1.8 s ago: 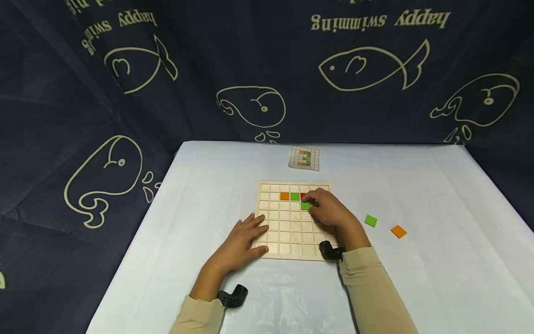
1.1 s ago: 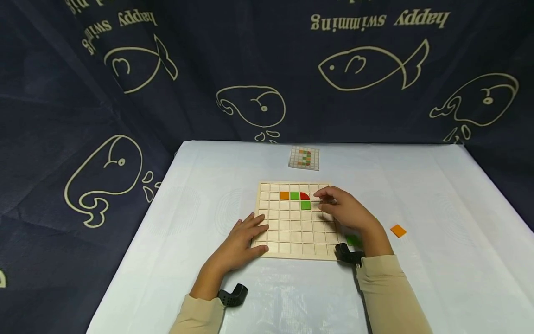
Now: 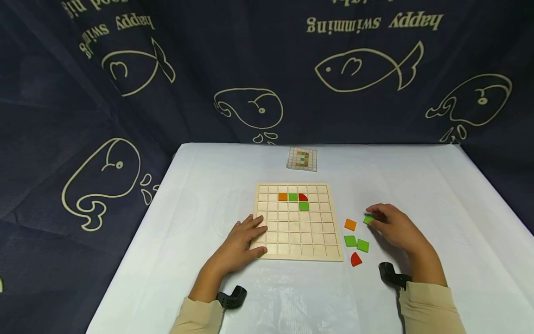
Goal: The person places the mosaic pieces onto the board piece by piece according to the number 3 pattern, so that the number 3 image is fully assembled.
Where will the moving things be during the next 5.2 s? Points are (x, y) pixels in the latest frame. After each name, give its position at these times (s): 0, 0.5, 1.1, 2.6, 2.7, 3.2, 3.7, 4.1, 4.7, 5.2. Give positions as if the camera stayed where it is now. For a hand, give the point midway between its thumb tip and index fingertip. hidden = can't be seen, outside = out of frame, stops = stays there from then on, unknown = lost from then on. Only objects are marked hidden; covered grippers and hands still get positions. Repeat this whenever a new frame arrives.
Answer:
green square tile: (368, 220) (369, 221) (370, 221) (369, 221) (369, 220) (362, 214) (340, 209) (321, 210) (303, 212) (293, 215)
right hand: (370, 219) (373, 223) (373, 224) (372, 224) (372, 223) (365, 216) (342, 209) (323, 210) (305, 212) (296, 215)

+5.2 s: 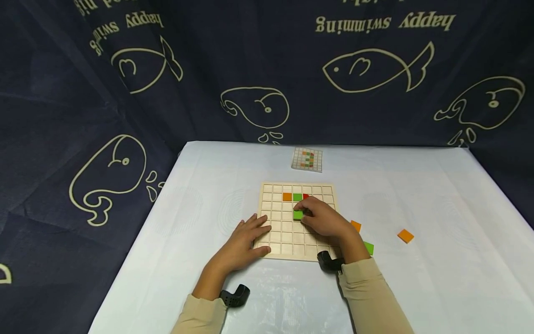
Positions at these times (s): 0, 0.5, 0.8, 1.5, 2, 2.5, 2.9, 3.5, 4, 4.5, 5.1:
orange square tile: (356, 226) (356, 226) (356, 226) (356, 226) (356, 226) (356, 226) (355, 226) (355, 226) (350, 223) (336, 217) (318, 213)
right hand: (301, 215) (299, 217) (301, 216) (326, 215) (348, 219) (357, 224) (356, 228) (357, 227) (353, 225) (337, 219) (320, 215)

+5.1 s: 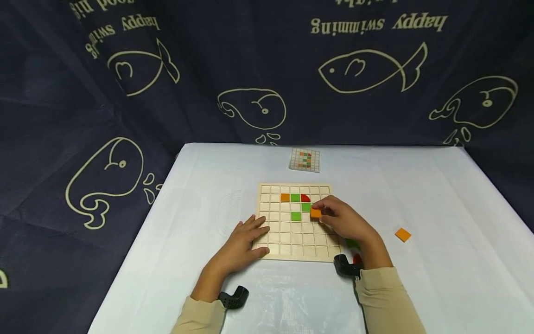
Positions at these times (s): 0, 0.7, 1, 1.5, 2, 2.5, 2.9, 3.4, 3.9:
right hand: (318, 215) (310, 217) (310, 217) (313, 217) (342, 227) (370, 231) (397, 230) (404, 236) (403, 238)

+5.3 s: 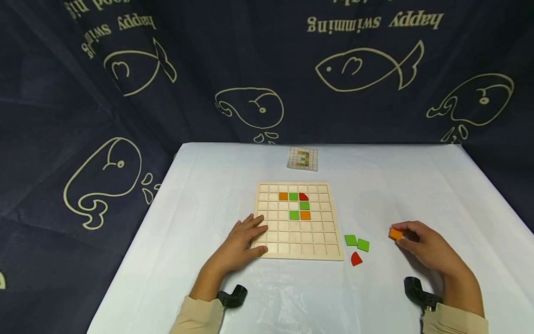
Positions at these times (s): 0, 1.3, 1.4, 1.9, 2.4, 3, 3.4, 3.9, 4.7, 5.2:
orange square tile: (395, 234) (335, 214) (329, 214) (308, 216) (297, 225) (285, 233) stops
right hand: (398, 238) (336, 216) (331, 216) (310, 219) (297, 227) (286, 237) stops

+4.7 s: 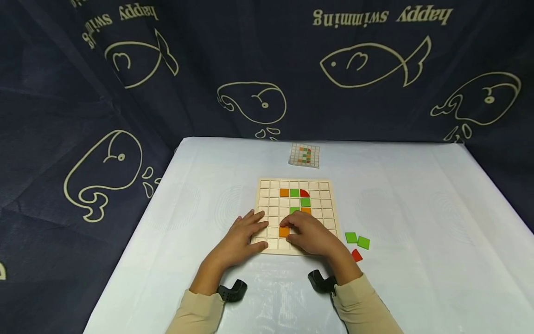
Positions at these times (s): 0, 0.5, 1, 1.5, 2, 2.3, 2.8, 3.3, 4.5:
green square tile: (350, 238) (350, 238) (350, 238) (350, 238) (350, 238) (351, 235) (352, 235) (351, 230) (317, 221)
right hand: (286, 234) (286, 234) (307, 230) (340, 230) (351, 236) (351, 237) (353, 237) (353, 232) (318, 222)

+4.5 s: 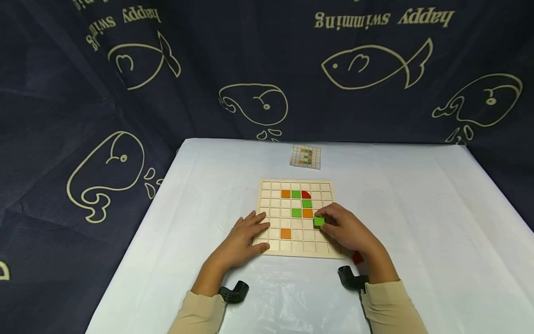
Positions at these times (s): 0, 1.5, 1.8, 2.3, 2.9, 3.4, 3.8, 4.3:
green square tile: (369, 242) (369, 242) (368, 242) (367, 242) (365, 243) (365, 242) (361, 237) (340, 233)
right hand: (320, 223) (311, 226) (319, 225) (354, 233) (366, 243) (367, 244) (361, 239) (341, 235)

